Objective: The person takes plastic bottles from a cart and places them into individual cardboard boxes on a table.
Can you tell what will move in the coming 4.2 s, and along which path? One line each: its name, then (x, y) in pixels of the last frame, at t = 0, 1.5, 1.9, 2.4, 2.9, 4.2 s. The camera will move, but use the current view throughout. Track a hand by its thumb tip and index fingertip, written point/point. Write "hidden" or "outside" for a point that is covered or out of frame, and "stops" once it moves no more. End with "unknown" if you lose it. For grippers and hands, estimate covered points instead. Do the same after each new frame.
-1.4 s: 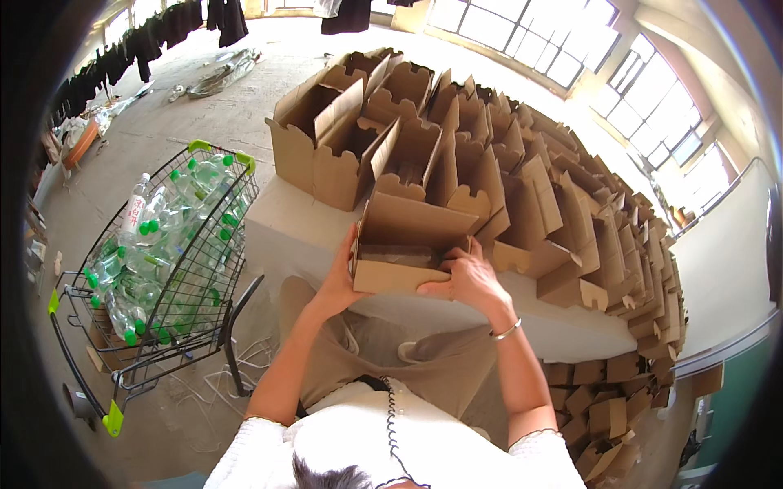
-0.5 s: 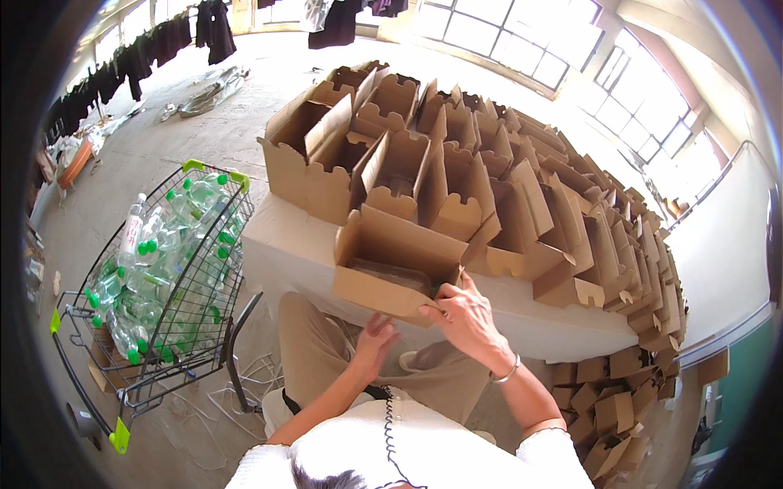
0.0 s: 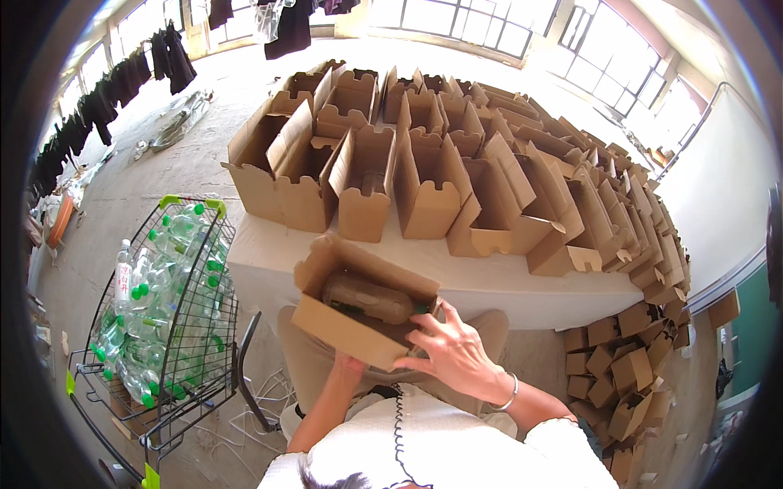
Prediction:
open brown cardboard box: (365, 302) (261, 310) (255, 317) (293, 286) (438, 205) (389, 110)
open brown cardboard box: (422, 115) (434, 126) (429, 123) (426, 117) stops
left hand: (344, 319)/(362, 305) (264, 286)/(282, 268) (261, 293)/(280, 276) (276, 294)/(300, 278) (355, 194)/(397, 197) (288, 308)/(306, 297)
right hand: (401, 359)/(416, 336) (450, 134)/(452, 132) (446, 132)/(448, 130) (408, 121)/(418, 111) (499, 204)/(492, 190) (410, 97)/(423, 104)

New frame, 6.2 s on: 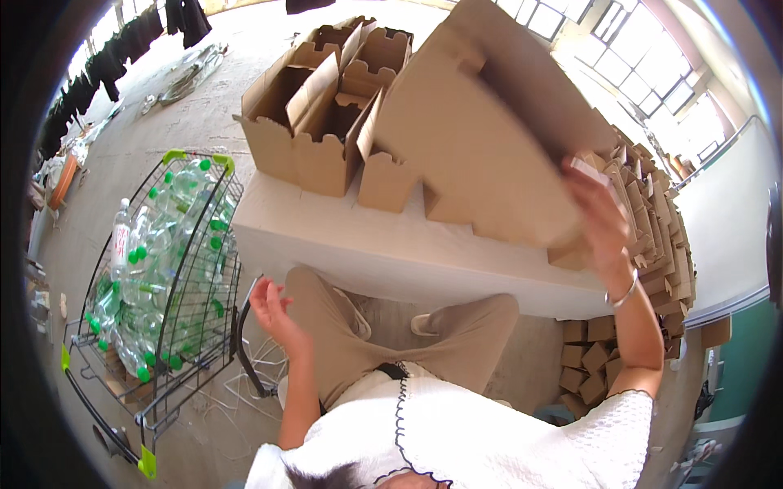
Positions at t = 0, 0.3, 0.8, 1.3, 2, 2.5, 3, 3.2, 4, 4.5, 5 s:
open brown cardboard box: (489, 134) (415, 233) (410, 218) (410, 224) (407, 218) (408, 212) (403, 214) (403, 214) (403, 214) (405, 214) (412, 219)
clear bottle with green cap: hidden hidden hidden hidden hidden hidden hidden hidden (144, 280) (112, 282) (264, 211)
left hand: (274, 286)/(262, 279) (388, 320)/(334, 292) (383, 257)/(400, 209) (382, 270)/(389, 258) (361, 219)/(336, 199) (257, 234)/(240, 218) (155, 276)/(124, 285) (166, 280)/(122, 278) (171, 277)/(132, 294) (98, 289)/(110, 270) (270, 235)/(267, 173)
right hand: (567, 203)/(559, 186) (488, 273)/(477, 265) (486, 242)/(450, 231) (423, 250)/(417, 206) (404, 269)/(428, 191) (413, 261)/(430, 187) (416, 258)/(430, 189) unknown

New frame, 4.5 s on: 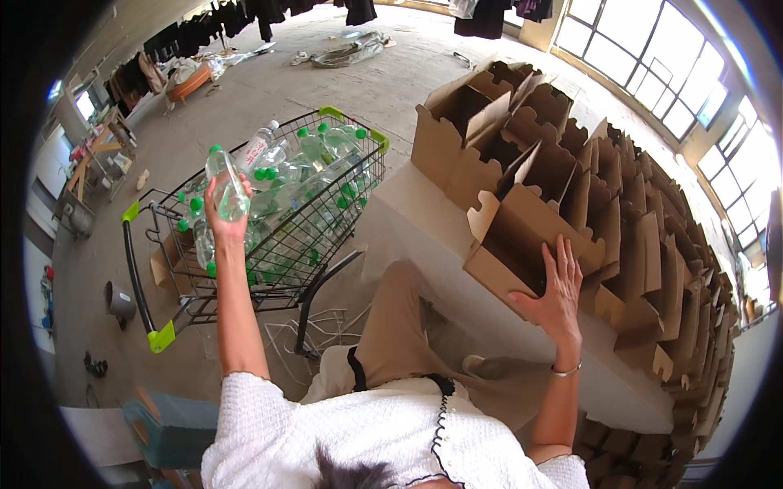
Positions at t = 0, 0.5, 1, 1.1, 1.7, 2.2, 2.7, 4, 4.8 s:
open brown cardboard box: (526, 251) (537, 258) (550, 265) (546, 262) (541, 254) (538, 255) (543, 260) (518, 261) (496, 274)
clear bottle with green cap: (226, 183) (444, 191) (527, 229) (517, 232) (521, 249) (486, 241) (526, 265) hidden hidden
left hand: (210, 181)/(230, 173) (446, 211)/(450, 165) (511, 252)/(531, 218) (503, 253)/(522, 223) (496, 252)/(521, 237) (505, 266)/(513, 262) (523, 255)/(521, 216) (481, 291)/(495, 283) (458, 294)/(477, 289)
right hand: (514, 296)/(549, 244) (510, 288)/(561, 234) (507, 282)/(570, 231) (508, 281)/(572, 231) (508, 280)/(573, 231) (513, 281)/(572, 232) (534, 304)/(591, 288) (543, 295)/(538, 309) (502, 320)/(523, 299)

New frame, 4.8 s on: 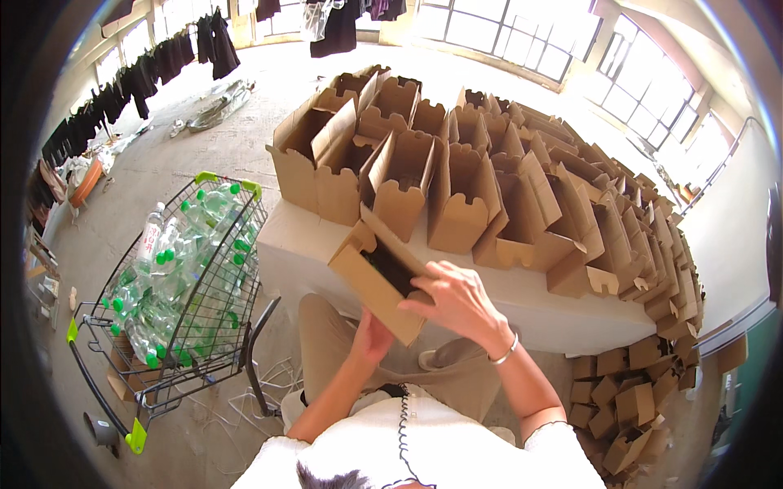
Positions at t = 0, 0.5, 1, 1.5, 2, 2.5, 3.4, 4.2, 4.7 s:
open brown cardboard box: (385, 271) (408, 258) (472, 247) (517, 85) (467, 73) (453, 91) (473, 99) stops
open brown cardboard box: (464, 198) (464, 198) (464, 198) (464, 198) (464, 198) (464, 198) (464, 198) (466, 245) (432, 262)
left hand: (367, 303)/(385, 292) (368, 305)/(373, 280) (416, 329)/(419, 274) (350, 322)/(345, 303) (333, 327)/(318, 309) (330, 331)/(313, 312) (319, 320)/(307, 305) (308, 332)/(303, 329) (337, 315)/(333, 305)
right hand: (406, 310)/(420, 284) (448, 291)/(439, 276) (536, 285)/(528, 262) (551, 99)/(544, 101) (483, 74)/(477, 75) (459, 110)/(464, 107) (477, 141)/(476, 141) (458, 270)/(465, 268) (476, 308)/(464, 293)

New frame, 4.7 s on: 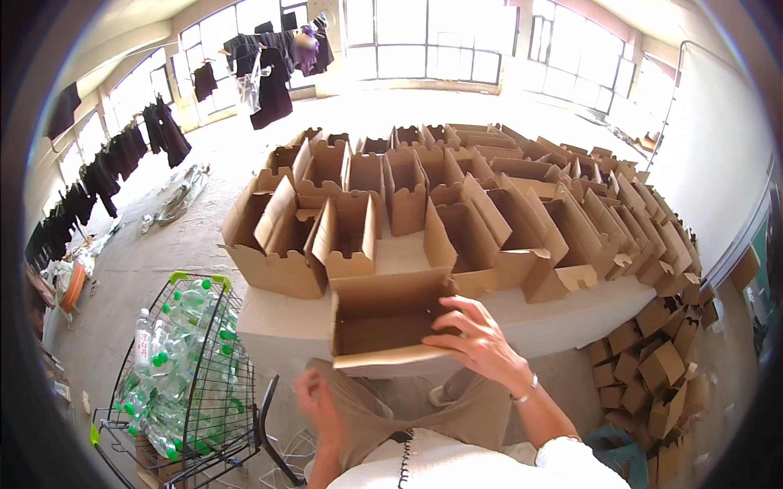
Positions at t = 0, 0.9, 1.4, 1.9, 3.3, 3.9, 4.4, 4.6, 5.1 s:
open brown cardboard box: (391, 318) (379, 308) (391, 297) (389, 297) (382, 306) (377, 311) (370, 310) stops
bluish bottle with white cap: hidden hidden hidden hidden (301, 253) (392, 280) (388, 296) (393, 292) (391, 290)
left hand: (325, 383)/(319, 374) (368, 345)/(334, 298) (341, 339)/(296, 310) (203, 352)/(191, 351) (350, 292)/(325, 253) (374, 310)/(376, 271) (373, 325)/(379, 293) (388, 320)/(386, 290) (398, 311)/(385, 292)
right hand: (447, 349)/(429, 339) (449, 313)/(439, 299) (441, 307)/(441, 269) (439, 293)/(441, 262) (426, 303)/(434, 269) (418, 307)/(430, 270) (420, 304)/(429, 277) stops

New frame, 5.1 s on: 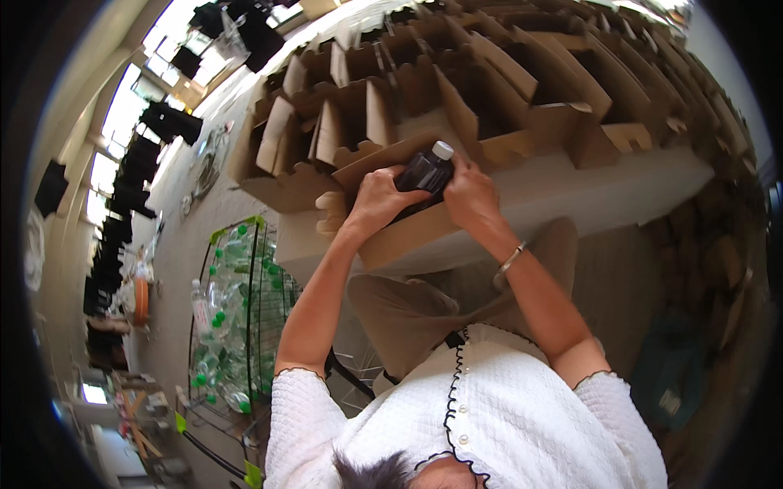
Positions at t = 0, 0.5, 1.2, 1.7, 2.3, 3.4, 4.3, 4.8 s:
open brown cardboard box: (398, 205) (441, 180) (438, 177) (444, 180) (466, 185) (421, 201) (396, 199) (390, 197)
bluish bottle with white cap: (422, 175) (298, 168) (180, 381) (247, 375) hidden hidden hidden hidden
white-capped bottle with red and white label: (201, 309) (201, 309) (201, 309) (201, 309) (207, 301) (370, 144) (413, 192) (404, 192)
left hand: (429, 197)/(414, 178) (291, 216)/(251, 183) (162, 358)/(166, 382) (214, 354)/(188, 356) (218, 298)/(205, 307) (388, 184)/(362, 131) (400, 213)/(407, 181) (388, 205)/(413, 176)
right hand: (457, 184)/(461, 155) (488, 166)/(483, 141) (487, 161)/(482, 140) (493, 163)/(490, 142) (505, 168)/(499, 148) (469, 166)/(470, 154) (450, 172)/(454, 157) (450, 184)/(446, 163)

